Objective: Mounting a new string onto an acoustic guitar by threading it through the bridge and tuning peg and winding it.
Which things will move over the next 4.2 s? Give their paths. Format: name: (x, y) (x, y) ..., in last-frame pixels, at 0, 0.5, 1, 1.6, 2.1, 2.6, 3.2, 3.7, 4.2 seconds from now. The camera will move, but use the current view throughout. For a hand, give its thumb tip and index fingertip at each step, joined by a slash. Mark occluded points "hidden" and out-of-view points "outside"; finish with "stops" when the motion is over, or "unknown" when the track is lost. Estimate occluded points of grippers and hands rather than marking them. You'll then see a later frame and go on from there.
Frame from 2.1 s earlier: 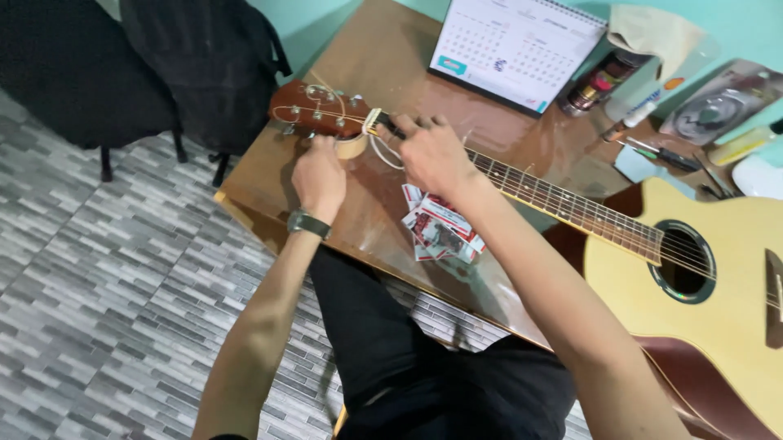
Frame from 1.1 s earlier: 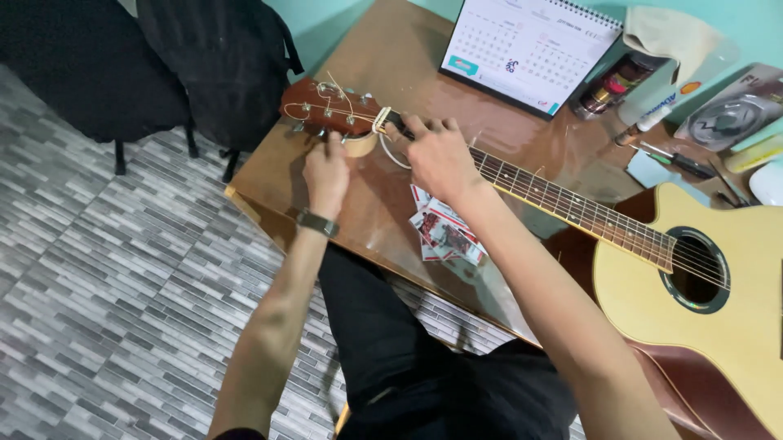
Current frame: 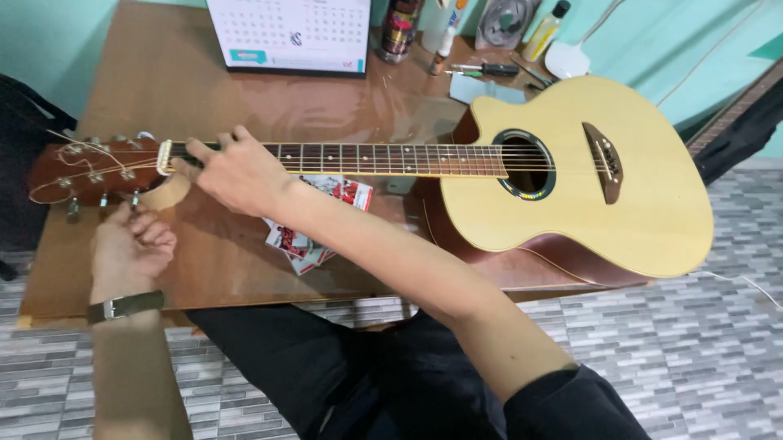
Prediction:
silver tuning peg: (104, 204) (111, 209) (107, 205) (96, 206) (84, 214) (93, 212) stops
bronze guitar string: (330, 164) (335, 170) (357, 171) (336, 169) (334, 173) (337, 172) (325, 159) stops
left hand: (130, 207)/(142, 212) (122, 200)/(139, 210) (132, 204)/(143, 206) (110, 200)/(146, 212) (130, 210)/(111, 208) (120, 206)/(139, 213) (118, 206)/(136, 218) (114, 205)/(137, 217) (117, 204)/(124, 213)
right hand: (206, 180)/(176, 163) (209, 180)/(180, 163) (210, 184)/(197, 186) (221, 187)/(170, 174) (261, 189)/(214, 177) (261, 187)/(221, 178) (254, 177)/(236, 156) stops

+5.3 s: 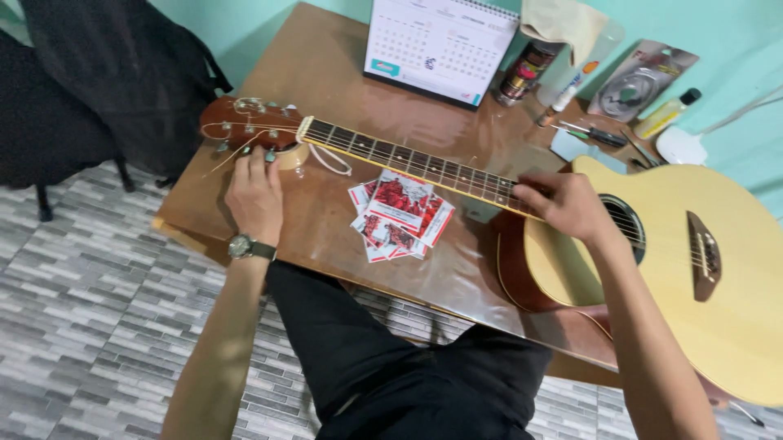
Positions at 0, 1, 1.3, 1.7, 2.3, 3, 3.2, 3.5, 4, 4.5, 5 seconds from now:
left hand: (276, 160)/(262, 144) (275, 158)/(261, 155) (259, 147)/(273, 164) (274, 159)/(262, 149) (269, 158)/(267, 157) (277, 163)/(261, 154) (278, 163)/(263, 152) (259, 148)/(277, 162) (256, 150)/(273, 162) (268, 157)/(267, 161) (273, 163)/(261, 152)
right hand: (519, 189)/(516, 179) (365, 151)/(374, 145) (367, 152)/(374, 144) (362, 158)/(362, 146) (361, 169)/(358, 164) (365, 171)/(362, 165) (364, 171)/(363, 165) (366, 171)/(364, 164) (362, 172)/(361, 164) (368, 158)/(365, 142) (367, 149)/(367, 142)

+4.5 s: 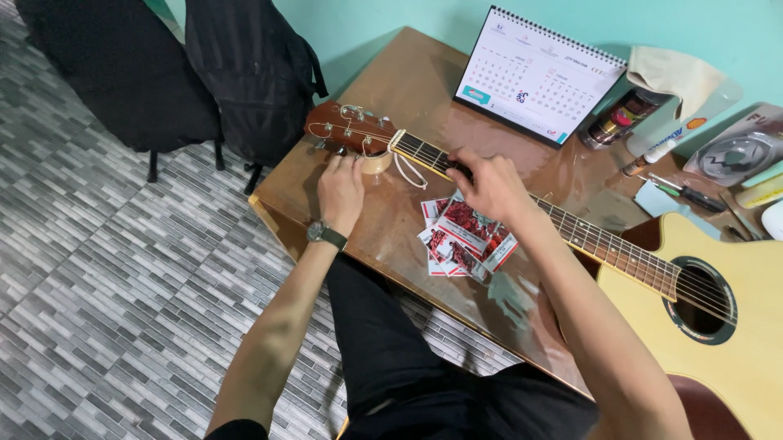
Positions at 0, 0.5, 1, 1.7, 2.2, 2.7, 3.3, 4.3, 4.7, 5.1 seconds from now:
right hand: (452, 176)/(452, 161) (452, 167)/(452, 161) (449, 174)/(452, 163) (450, 173)/(453, 162) (448, 168)/(452, 164) (469, 151)/(467, 144) (452, 183)/(462, 164) (457, 176)/(462, 167) stops

